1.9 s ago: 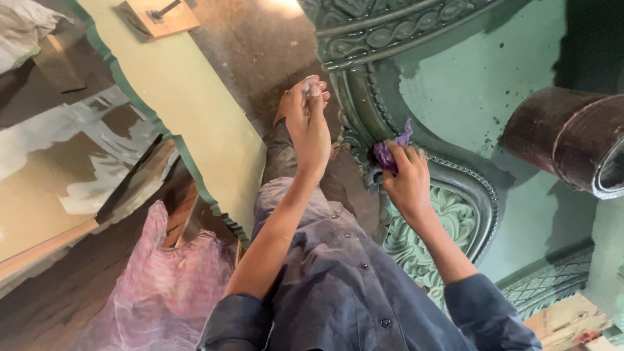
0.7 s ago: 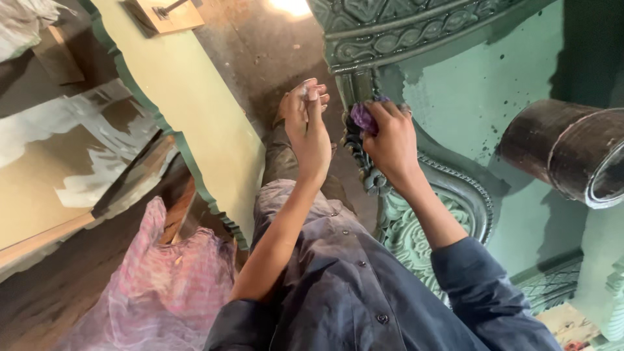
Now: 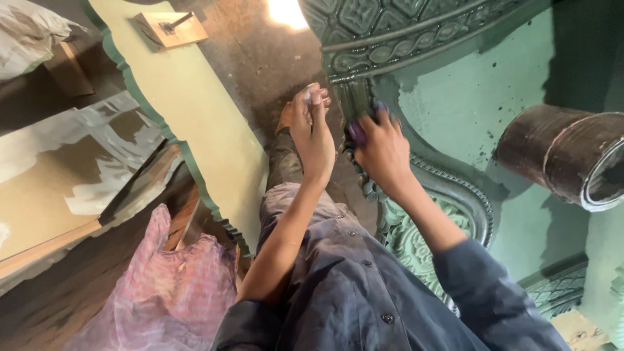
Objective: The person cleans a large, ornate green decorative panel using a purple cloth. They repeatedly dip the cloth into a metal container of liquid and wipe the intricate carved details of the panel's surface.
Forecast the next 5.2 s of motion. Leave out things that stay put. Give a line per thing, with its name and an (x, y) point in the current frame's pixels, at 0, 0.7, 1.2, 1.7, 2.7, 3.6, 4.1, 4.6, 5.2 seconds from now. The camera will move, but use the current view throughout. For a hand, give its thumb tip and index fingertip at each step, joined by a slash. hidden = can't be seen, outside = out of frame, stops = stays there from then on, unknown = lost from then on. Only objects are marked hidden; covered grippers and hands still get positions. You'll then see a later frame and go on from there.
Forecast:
purple cloth: (363, 129) (357, 66) (400, 119) (450, 108) (495, 97) (540, 55) (553, 41) (535, 44) (542, 51)
left hand: (316, 97)/(320, 87) (314, 82)/(319, 70) (310, 80)/(315, 65) (315, 70)/(319, 53) (340, 62)/(341, 40) (347, 69)/(347, 50) (361, 63)/(359, 45) (371, 65)/(369, 43) (509, 24)/(507, 14)
right hand: (361, 142)/(361, 124) (361, 99)/(356, 66) (395, 136)/(401, 107) (442, 130)/(446, 103) (497, 119)/(493, 93) (521, 90)/(521, 58) (526, 84)/(535, 54) (516, 72)/(530, 37) (512, 87)/(529, 52)

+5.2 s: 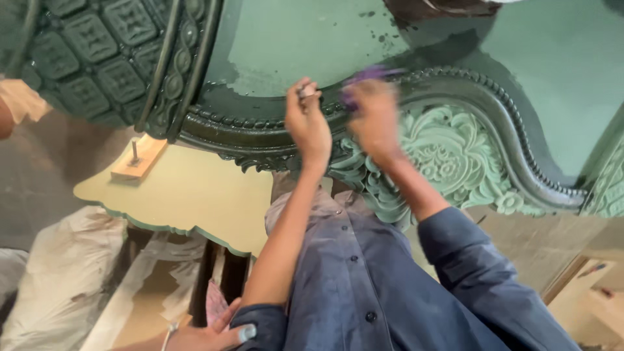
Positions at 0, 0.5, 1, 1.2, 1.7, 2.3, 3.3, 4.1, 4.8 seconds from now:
purple cloth: (362, 86) (443, 64) (524, 56) (421, 44) (557, 131) (426, 74) (382, 129) (427, 137) (425, 143)
left hand: (308, 88)/(309, 80) (388, 60)/(385, 57) (410, 51)/(403, 47) (408, 36)/(401, 31) (431, 50)/(422, 43) (362, 76)/(355, 70) (339, 137)/(345, 131) (426, 131)/(411, 120) (428, 143)/(411, 132)
right hand: (360, 120)/(352, 91) (432, 95)/(432, 66) (520, 71)/(520, 55) (402, 85)/(402, 76) (557, 148)/(564, 135) (422, 106)/(430, 74) (389, 133)/(392, 105) (443, 129)/(442, 122) (440, 143)/(434, 132)

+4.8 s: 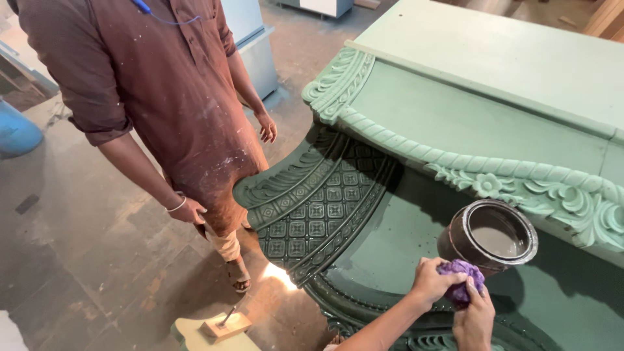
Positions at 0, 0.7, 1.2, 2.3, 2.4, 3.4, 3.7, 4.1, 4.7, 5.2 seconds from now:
purple cloth: (462, 280) (423, 238) (418, 244) (413, 248) (413, 246) (412, 243) (415, 243) (416, 243) (416, 238) (437, 240)
left hand: (463, 278)/(451, 270) (420, 229)/(415, 225) (416, 236)/(411, 232) (410, 239)/(405, 235) (411, 243)/(406, 239) (412, 235)/(406, 231) (413, 236)/(408, 232) (414, 234)/(410, 230) (413, 231)/(409, 227) (433, 235)/(425, 228)
right hand: (474, 282)/(470, 273) (478, 249)/(476, 233) (547, 244)/(509, 210) (541, 235)/(496, 193) (535, 234)/(493, 193) (526, 226)/(485, 188) (526, 220)/(484, 179) (502, 205)/(459, 169) (513, 226)/(474, 190) (474, 250)/(469, 233)

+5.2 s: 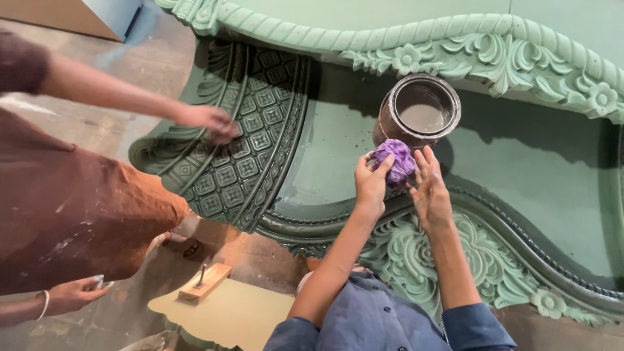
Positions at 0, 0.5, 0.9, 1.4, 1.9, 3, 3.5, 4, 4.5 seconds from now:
purple cloth: (394, 162) (415, 162) (438, 127) (407, 118) (388, 135) (422, 120) (426, 121) (474, 99) (445, 162)
left hand: (390, 158)/(380, 152) (407, 158)/(396, 151) (387, 147)/(390, 142) (357, 139)/(367, 139) (352, 140)/(363, 139) (341, 149)/(349, 148) (331, 158)/(338, 156) (327, 157)/(333, 155) (357, 169)/(362, 168)
right hand: (435, 166)/(425, 148) (417, 164)/(421, 150) (433, 128)/(445, 109) (406, 126)/(403, 110) (385, 142)/(384, 123) (418, 126)/(412, 113) (424, 127)/(421, 114) (479, 96)/(491, 79) (464, 162)/(450, 148)

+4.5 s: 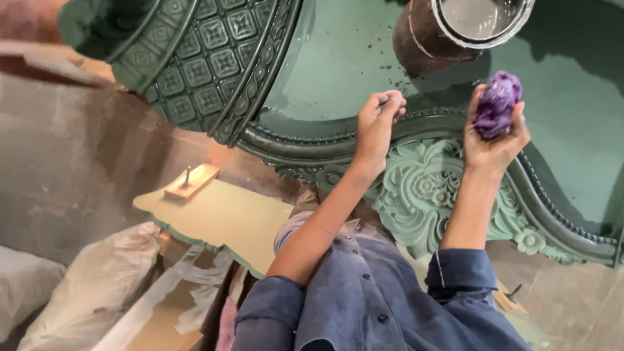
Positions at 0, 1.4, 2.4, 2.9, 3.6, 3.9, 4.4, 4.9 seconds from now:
purple cloth: (497, 103) (435, 167) (430, 177) (421, 179) (428, 189) (446, 183) (435, 170) (410, 170)
left hand: (395, 98)/(400, 98) (419, 137)/(421, 140) (417, 141)/(416, 146) (419, 137)/(416, 145) (390, 141)/(390, 147) (379, 146)/(380, 151) (374, 148)/(377, 151) (374, 144)/(378, 147)
right hand: (524, 105)/(509, 87) (446, 165)/(444, 151) (441, 177)/(438, 165) (430, 179)/(427, 169) (437, 186)/(435, 175) (438, 186)/(450, 175) (429, 174)/(436, 161) (410, 183)/(408, 166)

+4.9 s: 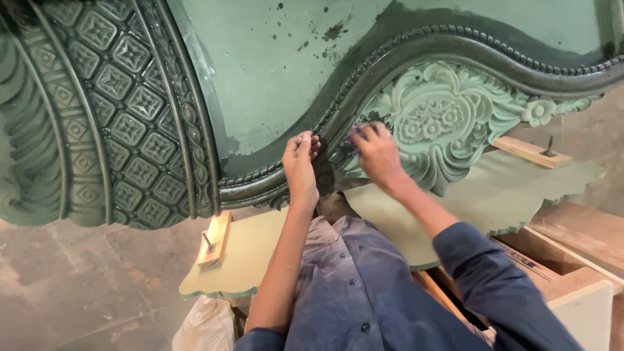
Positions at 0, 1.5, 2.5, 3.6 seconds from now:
purple cloth: (358, 136) (370, 102) (362, 133) (373, 163)
left hand: (304, 136)/(311, 134) (301, 139)/(307, 137) (307, 144)/(312, 141) (334, 155)/(339, 154)
right hand: (364, 148)/(353, 133) (370, 125)/(361, 106) (364, 147)/(357, 130) (364, 186)/(366, 176)

